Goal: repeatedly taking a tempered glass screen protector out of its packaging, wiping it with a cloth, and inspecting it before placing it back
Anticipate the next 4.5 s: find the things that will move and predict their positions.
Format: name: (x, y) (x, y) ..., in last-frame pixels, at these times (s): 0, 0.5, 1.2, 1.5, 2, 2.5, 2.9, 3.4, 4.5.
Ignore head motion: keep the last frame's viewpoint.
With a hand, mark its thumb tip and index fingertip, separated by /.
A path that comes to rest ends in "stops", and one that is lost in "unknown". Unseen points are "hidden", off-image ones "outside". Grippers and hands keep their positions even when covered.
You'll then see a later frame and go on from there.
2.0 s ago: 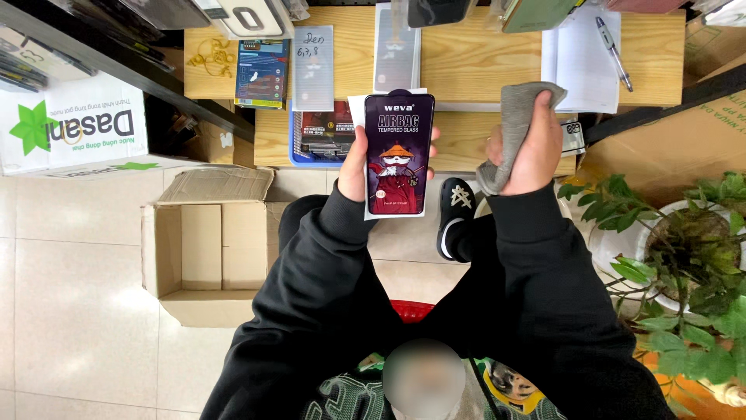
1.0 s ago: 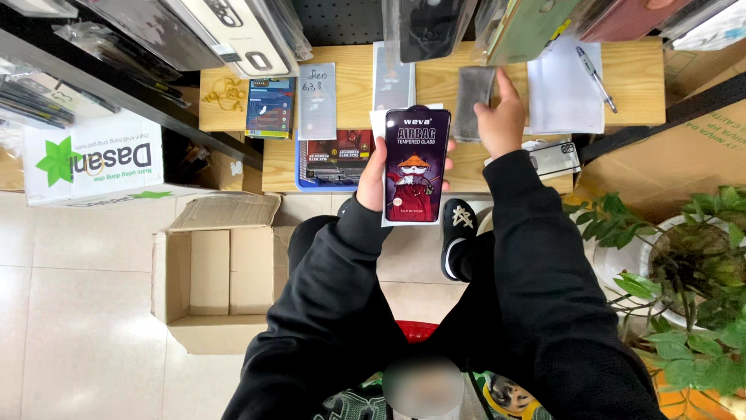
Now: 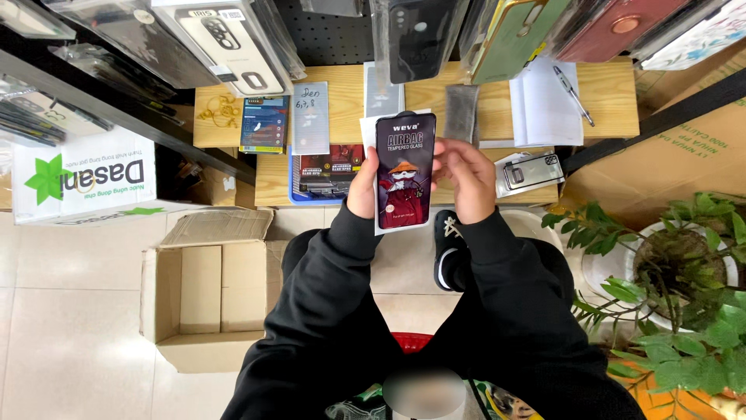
purple Weva tempered glass screen protector: (404, 170) (408, 171) (405, 168) (405, 167) (405, 168) (404, 167) (407, 171) (420, 190) (488, 175)
white translucent packaging sleeve: (373, 145) (374, 146) (374, 146) (374, 145) (374, 145) (373, 145) (375, 149) (396, 162) (422, 191)
left hand: (374, 142)/(422, 135) (372, 150)/(420, 145) (367, 143)/(427, 147) (365, 139)/(429, 146) (364, 138)/(430, 145) (366, 142)/(428, 147) (369, 149)/(424, 147) (398, 161)/(441, 164) (418, 164)/(417, 170)
right hand: (449, 154)/(437, 143) (442, 172)/(441, 150) (437, 167)/(435, 149) (435, 167)/(433, 150) (437, 165)/(435, 151) (435, 166)/(433, 150) (438, 174)/(437, 156) (474, 178)/(464, 132) (550, 146)/(473, 124)

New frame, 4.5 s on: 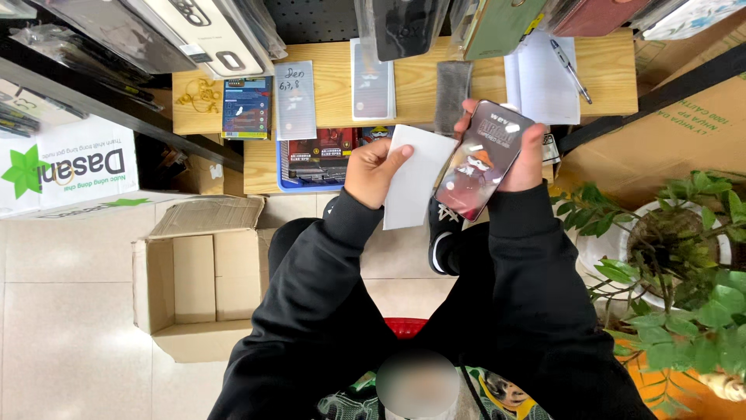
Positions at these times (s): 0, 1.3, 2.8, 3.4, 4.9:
purple Weva tempered glass screen protector: (483, 159) (495, 161) (495, 161) (457, 162) (416, 137)
white translucent packaging sleeve: (415, 176) (409, 167) (432, 236) (447, 224) (415, 137)
left hand: (410, 148)/(410, 155) (405, 147)/(399, 150) (450, 217)/(445, 213) (449, 195)/(449, 187) (384, 134)/(371, 127)
right hand: (548, 127)/(467, 104) (568, 131)/(474, 106) (563, 114)/(473, 97) (503, 117)/(438, 114) (436, 132)/(447, 127)

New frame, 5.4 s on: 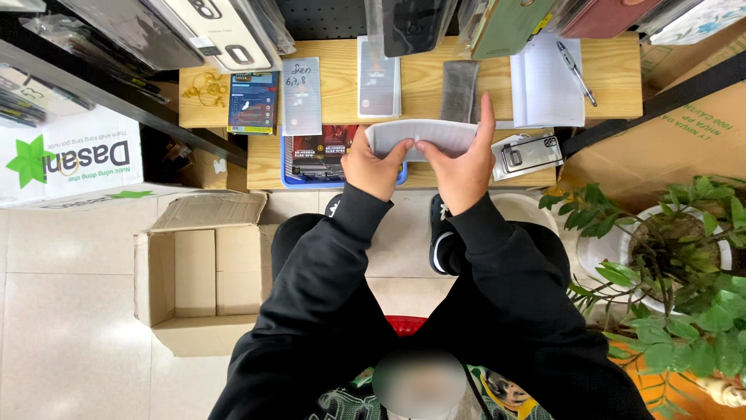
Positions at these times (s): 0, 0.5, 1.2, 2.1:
left hand: (409, 143)/(385, 137) (378, 125)/(380, 124) (360, 128)/(376, 107) (395, 131)/(380, 130)
right hand: (421, 141)/(492, 90) (443, 129)/(446, 131) (441, 132)/(445, 124) (435, 131)/(449, 135)

